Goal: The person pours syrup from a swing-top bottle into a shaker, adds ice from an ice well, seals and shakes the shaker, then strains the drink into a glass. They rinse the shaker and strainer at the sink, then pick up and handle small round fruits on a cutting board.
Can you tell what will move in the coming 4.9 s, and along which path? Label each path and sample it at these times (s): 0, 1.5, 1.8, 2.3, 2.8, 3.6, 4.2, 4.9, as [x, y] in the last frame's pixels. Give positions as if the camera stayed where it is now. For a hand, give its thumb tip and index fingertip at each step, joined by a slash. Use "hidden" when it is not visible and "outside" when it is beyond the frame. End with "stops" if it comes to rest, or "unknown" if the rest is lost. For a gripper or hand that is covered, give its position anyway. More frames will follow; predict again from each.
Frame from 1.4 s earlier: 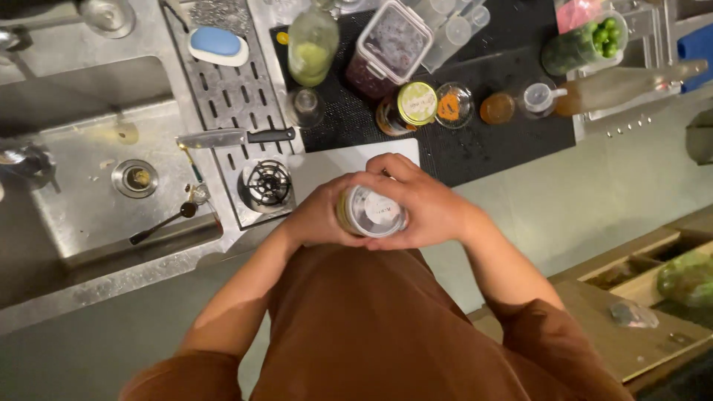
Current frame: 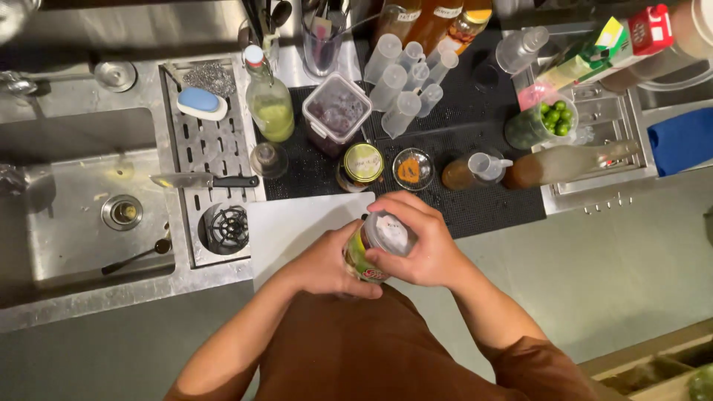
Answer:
clear plastic jar with yellow label: [370, 250] [362, 262] [359, 232] [352, 255] [337, 224] [364, 223] [381, 206] [388, 214]
round clear plastic lid: [390, 233] [374, 252] [379, 220] [437, 211] [417, 216] hidden hidden [423, 205]
handful of reddish-brown plums: hidden hidden hidden [346, 251] [333, 219] [366, 224] [326, 222] [308, 226]
dark purple plum: hidden hidden hidden hidden hidden hidden [319, 208] [292, 204]
left hand: [377, 288]/[376, 231] [359, 302]/[382, 243] [365, 254]/[349, 201] [351, 287]/[364, 232] [356, 240]/[337, 193] [305, 216]/[341, 202] [303, 203]/[323, 196] [280, 211]/[298, 196]
right hand: [372, 250]/[373, 205] [412, 293]/[365, 234] [357, 245]/[364, 191] [472, 210]/[424, 191] [431, 220]/[438, 214] [397, 219]/[398, 185] [423, 194]/[397, 183] [425, 211]/[383, 214]

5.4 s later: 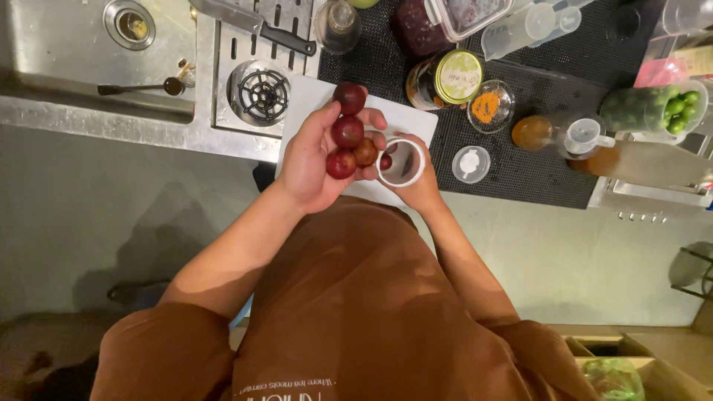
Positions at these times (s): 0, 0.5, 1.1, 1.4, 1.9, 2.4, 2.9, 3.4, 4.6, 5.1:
clear plastic jar with yellow label: [399, 162] [376, 147] stops
handful of reddish-brown plums: [355, 140] [348, 135] [323, 136] [294, 128] [229, 103] [206, 95] [187, 88] [170, 82] [210, 77] [237, 130]
bright red plum: [341, 164] [332, 159] [304, 162] [307, 146] [310, 122] [281, 114] [273, 95] [261, 103] [308, 148] [323, 163]
dark purple plum: [349, 98] [354, 90] [324, 91] [315, 110] [260, 85] [250, 96] [241, 87] [194, 63] hidden hidden
left hand: [332, 103]/[364, 96] [336, 85]/[379, 104] [310, 95]/[343, 96] [310, 132]/[323, 95] [260, 110]/[269, 82] [243, 128]/[222, 86] [235, 119]/[211, 68] [192, 79]/[194, 69] [195, 56]/[253, 40] [231, 142]/[264, 114]
right hand: [377, 179]/[400, 138] [370, 159]/[367, 144] [321, 159]/[315, 139] [306, 159]/[332, 134] [319, 137]/[322, 98] [287, 101]/[268, 85] [271, 107]/[258, 75] [272, 113]/[258, 82] [317, 163]/[318, 126] [325, 179]/[334, 148]

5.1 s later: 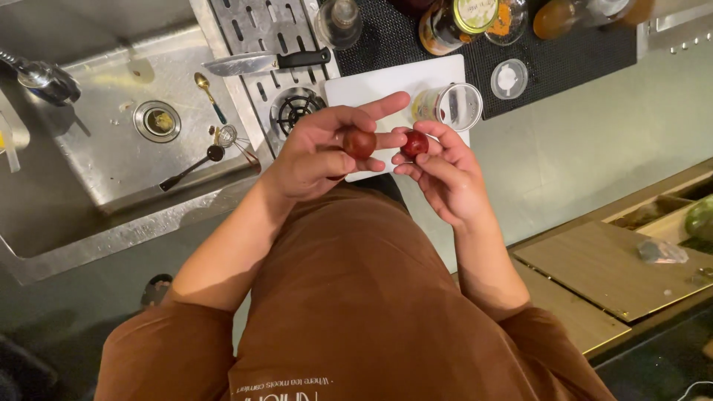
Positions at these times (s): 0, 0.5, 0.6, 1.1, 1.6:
handful of reddish-brown plums: [353, 149] [368, 148] [369, 148] [369, 145] [361, 147]
left hand: [350, 162]/[372, 123] [387, 167]/[386, 124] [389, 166]/[391, 126] [389, 159]/[389, 124] [383, 157]/[369, 127]
right hand: [423, 157]/[418, 126] [422, 159]/[417, 128] [426, 159]/[417, 130] [406, 143]/[391, 128] [379, 160]/[409, 127]

